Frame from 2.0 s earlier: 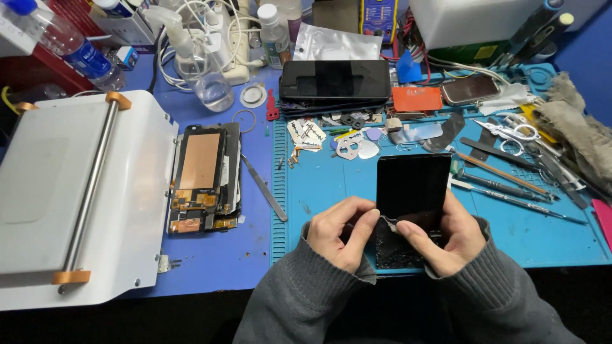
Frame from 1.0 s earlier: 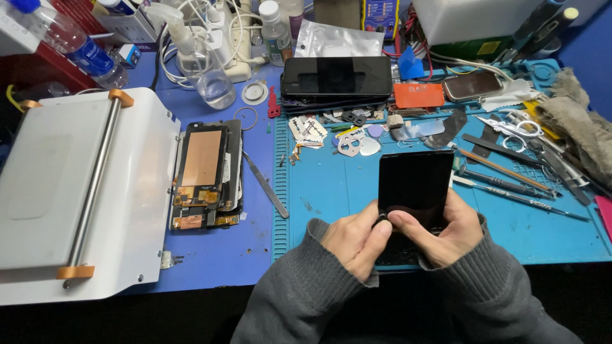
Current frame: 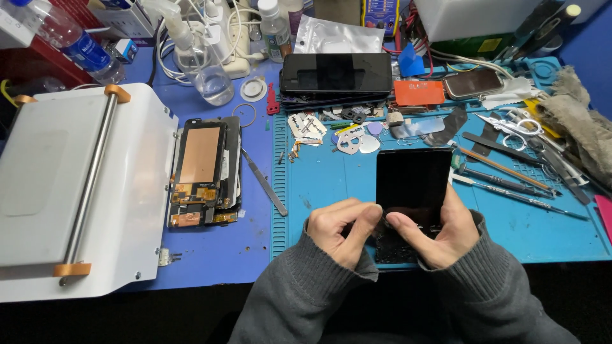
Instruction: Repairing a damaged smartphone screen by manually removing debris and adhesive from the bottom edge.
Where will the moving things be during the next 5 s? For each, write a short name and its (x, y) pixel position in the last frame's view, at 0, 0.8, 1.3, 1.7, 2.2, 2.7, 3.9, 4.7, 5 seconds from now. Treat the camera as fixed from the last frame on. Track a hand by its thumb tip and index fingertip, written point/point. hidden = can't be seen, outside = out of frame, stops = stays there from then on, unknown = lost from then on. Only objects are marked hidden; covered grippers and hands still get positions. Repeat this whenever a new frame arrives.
left hand: (374, 208)/(385, 219) (374, 207)/(382, 222) (386, 216)/(391, 217) (384, 206)/(389, 213) (387, 218)/(394, 217) (384, 208)/(388, 216) (379, 214)/(390, 207) (380, 218)/(387, 214) (373, 204)/(376, 225)
right hand: (391, 214)/(406, 183) (392, 210)/(407, 183) (399, 205)/(410, 193) (392, 216)/(408, 189) (399, 204)/(410, 198) (395, 216)/(409, 192) (387, 204)/(414, 164) (388, 206)/(408, 165) (388, 213)/(413, 156)

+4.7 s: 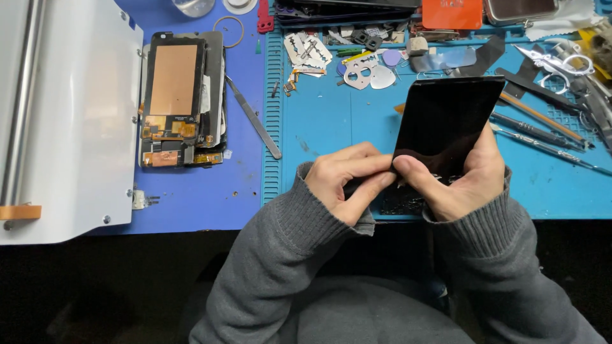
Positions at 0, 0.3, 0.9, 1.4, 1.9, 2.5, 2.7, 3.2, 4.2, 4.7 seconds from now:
left hand: (390, 173)/(400, 167) (386, 156)/(384, 180) (399, 182)/(403, 163) (394, 164)/(394, 173) (390, 159)/(389, 183) (394, 177)/(404, 157) (394, 160)/(394, 173) (395, 173)/(405, 158) (402, 160)/(400, 165) (402, 172)/(404, 160)
right hand: (400, 158)/(433, 107) (398, 166)/(444, 94) (401, 157)/(445, 98) (413, 176)/(437, 116) (404, 165)/(445, 99) (409, 160)/(443, 102) (411, 167)/(437, 108) (410, 159)/(442, 106) (423, 170)/(449, 107) (421, 158)/(438, 112)

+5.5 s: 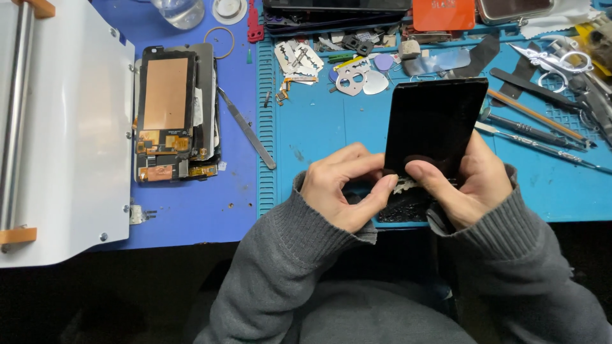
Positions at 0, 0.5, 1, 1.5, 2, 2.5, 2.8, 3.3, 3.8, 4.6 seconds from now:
left hand: (392, 177)/(397, 163) (393, 177)/(397, 165) (394, 177)/(396, 168) (391, 177)/(394, 167) (394, 177)/(397, 167) (392, 175)/(394, 165) (394, 177)/(397, 170) (392, 176)/(396, 165) (390, 176)/(391, 168) (399, 183)/(396, 177)
right hand: (416, 165)/(427, 126) (425, 183)/(425, 143) (424, 178)/(430, 153) (436, 164)/(431, 143) (430, 190)/(428, 171) (423, 181)/(424, 154) (441, 185)/(437, 153) (429, 185)/(429, 158) (409, 172)/(426, 145) (427, 168)/(427, 144)

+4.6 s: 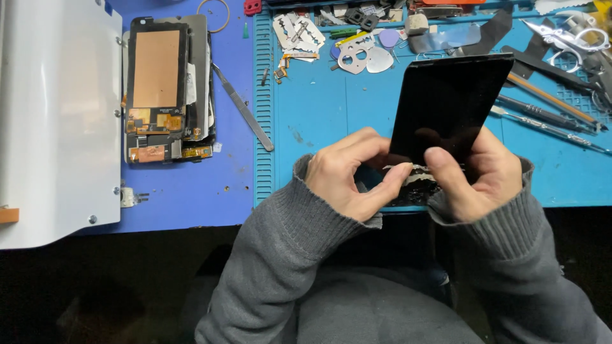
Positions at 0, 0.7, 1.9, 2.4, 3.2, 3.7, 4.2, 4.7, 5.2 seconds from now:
left hand: (407, 166)/(404, 160) (407, 167)/(396, 171) (408, 169)/(396, 174) (394, 173)/(407, 158) (390, 173)/(394, 172) (393, 160)/(396, 167) (401, 180)/(399, 168) (394, 170)/(409, 153) (398, 155)/(397, 168)
right hand: (435, 151)/(437, 126) (421, 188)/(433, 147) (413, 166)/(437, 120) (413, 155)/(433, 127) (404, 158)/(434, 124) (407, 176)/(435, 118) (404, 165)/(439, 113) (416, 171)/(433, 120) (408, 174)/(435, 118)

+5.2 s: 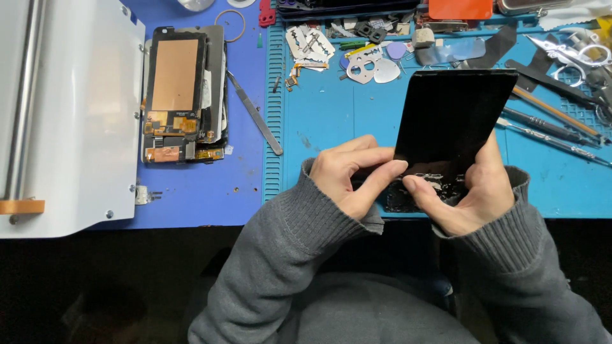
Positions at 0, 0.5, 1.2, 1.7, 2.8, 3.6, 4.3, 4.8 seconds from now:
left hand: (400, 160)/(399, 173) (398, 175)/(401, 173) (400, 178)/(408, 160) (406, 164)/(393, 174) (415, 176)/(386, 180) (420, 176)/(410, 159) (419, 174)/(411, 154) (419, 176)/(414, 163)
right hand: (410, 179)/(437, 126) (413, 168)/(453, 103) (416, 165)/(449, 108) (425, 186)/(439, 126) (440, 169)/(445, 150) (443, 171)/(447, 160) (437, 166)/(445, 153) (438, 184)/(445, 139)

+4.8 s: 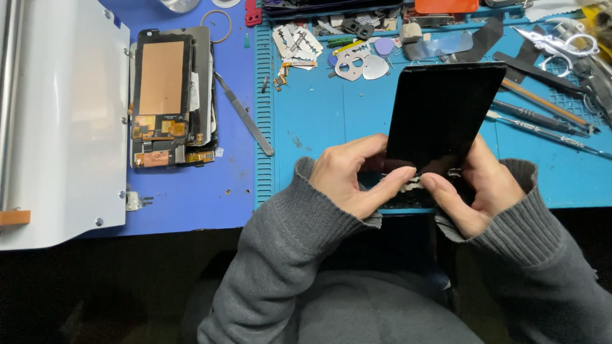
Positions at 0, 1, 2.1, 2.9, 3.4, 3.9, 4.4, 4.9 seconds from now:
left hand: (409, 171)/(403, 159) (407, 160)/(401, 166) (406, 160)/(402, 162) (406, 162)/(404, 162) (406, 162)/(394, 170) (405, 161)/(388, 171) stops
right hand: (429, 180)/(434, 135) (452, 152)/(453, 161) (458, 164)/(455, 164) (453, 183)/(454, 168) (453, 174)/(455, 169) (450, 165)/(455, 174) (449, 160)/(455, 176) (463, 176)/(458, 175)

